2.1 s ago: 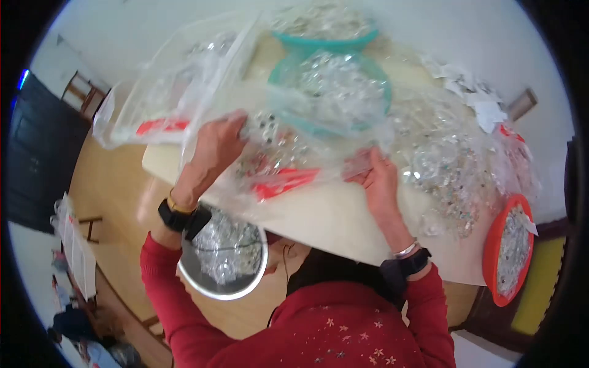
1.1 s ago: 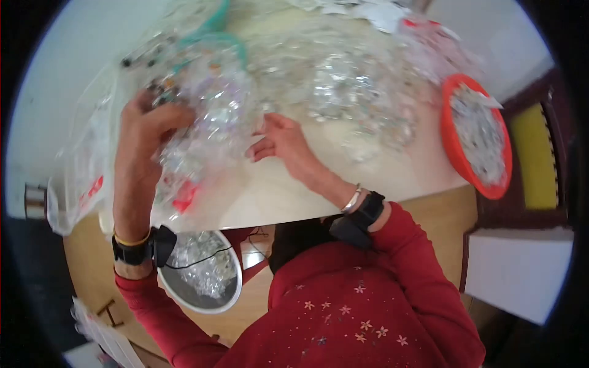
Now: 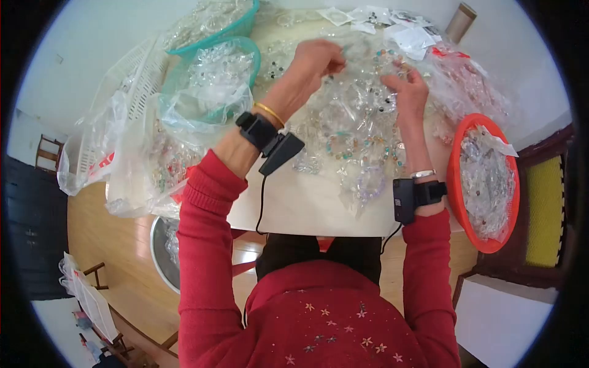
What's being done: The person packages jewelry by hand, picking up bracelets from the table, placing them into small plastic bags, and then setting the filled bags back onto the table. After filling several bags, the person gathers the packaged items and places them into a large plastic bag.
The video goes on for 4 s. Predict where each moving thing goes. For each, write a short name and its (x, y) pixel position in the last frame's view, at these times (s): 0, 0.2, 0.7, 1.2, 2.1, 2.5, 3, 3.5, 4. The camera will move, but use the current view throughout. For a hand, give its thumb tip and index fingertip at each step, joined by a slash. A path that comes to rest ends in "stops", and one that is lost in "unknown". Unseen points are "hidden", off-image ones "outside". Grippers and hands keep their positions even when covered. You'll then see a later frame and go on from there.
bunch of bagged bracelets: (359, 124) (355, 131) (356, 105) (331, 103) stops
bagged lavender bead bracelet: (368, 184) (368, 184) (358, 143) (298, 155) (313, 161) (311, 164) (163, 197) (374, 204) (196, 98)
left hand: (342, 58)/(342, 54) (350, 53)/(352, 44) (337, 158)/(353, 153) (294, 134)/(299, 128) (295, 136)/(304, 139) (297, 154)/(301, 156) (162, 205)/(164, 197) (345, 201)/(353, 190) (190, 121)/(195, 103)
right hand: (384, 78)/(393, 65) (386, 92)/(391, 73) (381, 140)/(380, 125) (352, 143)/(342, 131) (334, 152)/(334, 147) (361, 141)/(355, 156) (368, 146)/(374, 118) (365, 140)/(382, 111) (372, 132)/(379, 123)

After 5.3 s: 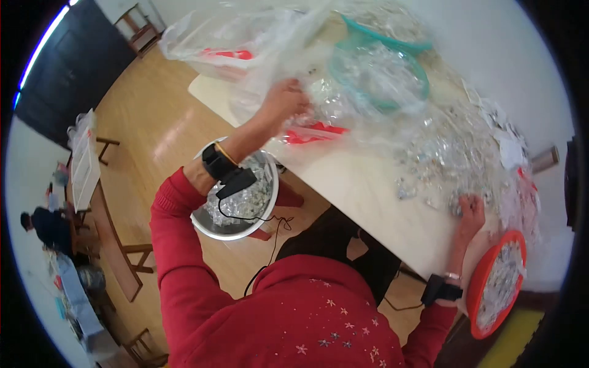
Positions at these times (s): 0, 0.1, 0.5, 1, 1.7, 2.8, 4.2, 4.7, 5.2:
bagged lavender bead bracelet: (320, 95) (331, 115) stops
bagged teal and clear bead bracelet: (460, 204) (469, 205) (462, 196) (385, 167) hidden hidden hidden hidden hidden
bagged pale crystal bead bracelet: (405, 189) (405, 189) (405, 189) (405, 189) (427, 191) (394, 187) hidden hidden hidden
bagged turquoise and amber bead bracelet: hidden hidden (428, 168) (428, 168) (428, 168) (428, 168) (419, 162) (423, 190) (411, 194)
left hand: (302, 96)/(305, 92) (298, 87)/(298, 73) (404, 172)/(412, 161) (370, 165)/(371, 172) (370, 172)/(378, 170) (388, 186)/(402, 168) (375, 194)/(383, 193) (392, 185)/(396, 175) (404, 191)/(403, 188)
right hand: (464, 197)/(469, 193) (474, 199)/(479, 195) (469, 189)/(471, 179) (450, 196)/(449, 193) (429, 191)/(431, 185) (398, 200)/(402, 192) (424, 151)/(440, 131) (441, 169)/(441, 172) (447, 178)/(442, 179)

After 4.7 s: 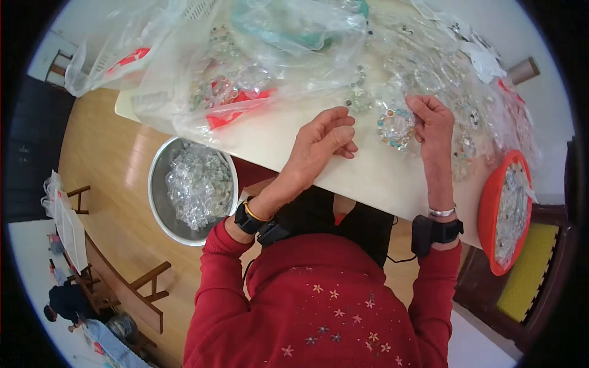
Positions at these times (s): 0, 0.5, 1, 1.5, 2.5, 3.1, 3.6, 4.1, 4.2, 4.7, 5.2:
bagged turquoise and amber bead bracelet: (396, 127) (380, 137) (376, 129) (316, 122) hidden hidden hidden hidden hidden hidden hidden
bagged blue and orange bead bracelet: hidden hidden hidden hidden hidden (441, 129) (441, 129) (442, 133) (441, 133) (438, 143) (377, 135)
bagged turquoise and amber bead bracelet: hidden hidden hidden hidden hidden (474, 153) (451, 130) stops
left hand: (352, 133)/(354, 119) (370, 136)/(369, 132) (364, 131)/(365, 128) (293, 127)/(301, 120) (364, 145)/(368, 134) (370, 153)/(372, 149) (373, 157)/(375, 151) unknown
right hand: (411, 96)/(412, 101) (423, 106)/(416, 108) (391, 131)/(388, 122) (398, 123)/(405, 110) (426, 118)/(432, 107) (461, 165)/(479, 154) (444, 169)/(455, 150) (435, 144)/(458, 125) (431, 149)/(453, 132) (446, 139)/(449, 126) (445, 142)/(445, 135)

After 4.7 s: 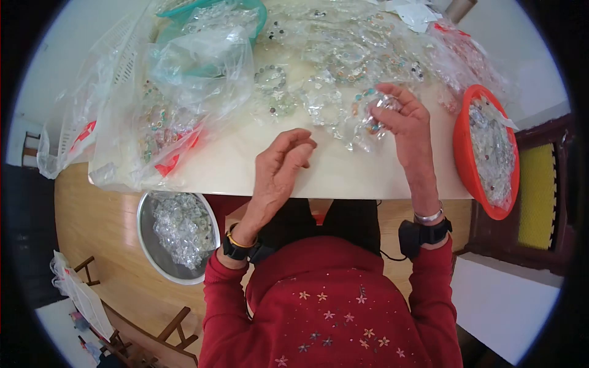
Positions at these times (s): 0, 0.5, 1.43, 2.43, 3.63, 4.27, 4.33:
bagged blue and orange bead bracelet: (372, 112) (303, 130) (296, 132) hidden (316, 114) (158, 159) (147, 138)
bagged turquoise and amber bead bracelet: (379, 94) (379, 94) (379, 94) (387, 99) (327, 89) (148, 162) (138, 140)
left hand: (307, 146)/(310, 137) (299, 139)/(302, 137) (294, 141)/(298, 139) unknown
right hand: (377, 104)/(378, 90) (382, 107)/(382, 100) (401, 81)/(403, 74) (393, 103)/(392, 88) (343, 102)/(343, 90) (365, 81)/(368, 61) (363, 82)/(367, 61)

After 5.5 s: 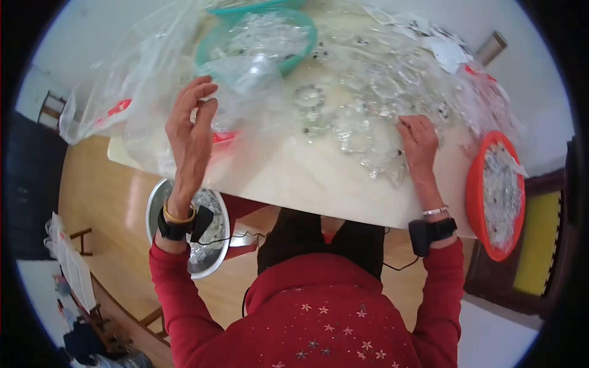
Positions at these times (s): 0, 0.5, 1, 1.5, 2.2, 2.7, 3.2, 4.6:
bagged teal and brown bead bracelet: hidden (408, 112) (405, 113) (398, 105) hidden hidden hidden hidden
left hand: (212, 103)/(212, 88) (344, 110)/(353, 86) (401, 121)/(403, 108) (389, 99)/(393, 104) (214, 101)/(207, 81) (366, 120)/(362, 101) (357, 112)/(355, 105) (390, 125)/(383, 122)
right hand: (404, 127)/(405, 116) (423, 110)/(421, 101) (419, 111)/(417, 98) (429, 100)/(424, 91) (416, 107)/(413, 105) stops

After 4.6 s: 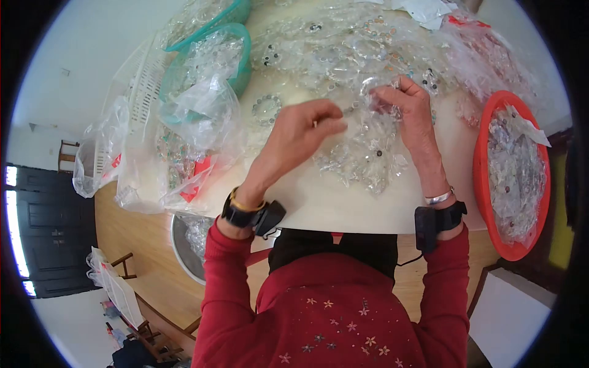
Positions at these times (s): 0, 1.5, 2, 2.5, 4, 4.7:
bagged pale pink bead bracelet: (377, 97) (368, 105) (373, 96) (335, 107) (340, 108) (292, 104)
left hand: (342, 124)/(336, 121) (333, 107)/(339, 108) (273, 157)/(263, 130) (324, 123)/(324, 112) (323, 108)/(317, 85) (272, 88)/(277, 72)
right hand: (378, 91)/(378, 91) (371, 92)/(365, 98) (382, 81)/(369, 81) (338, 124)/(340, 70) (367, 87)/(365, 94) (363, 90)/(361, 99)

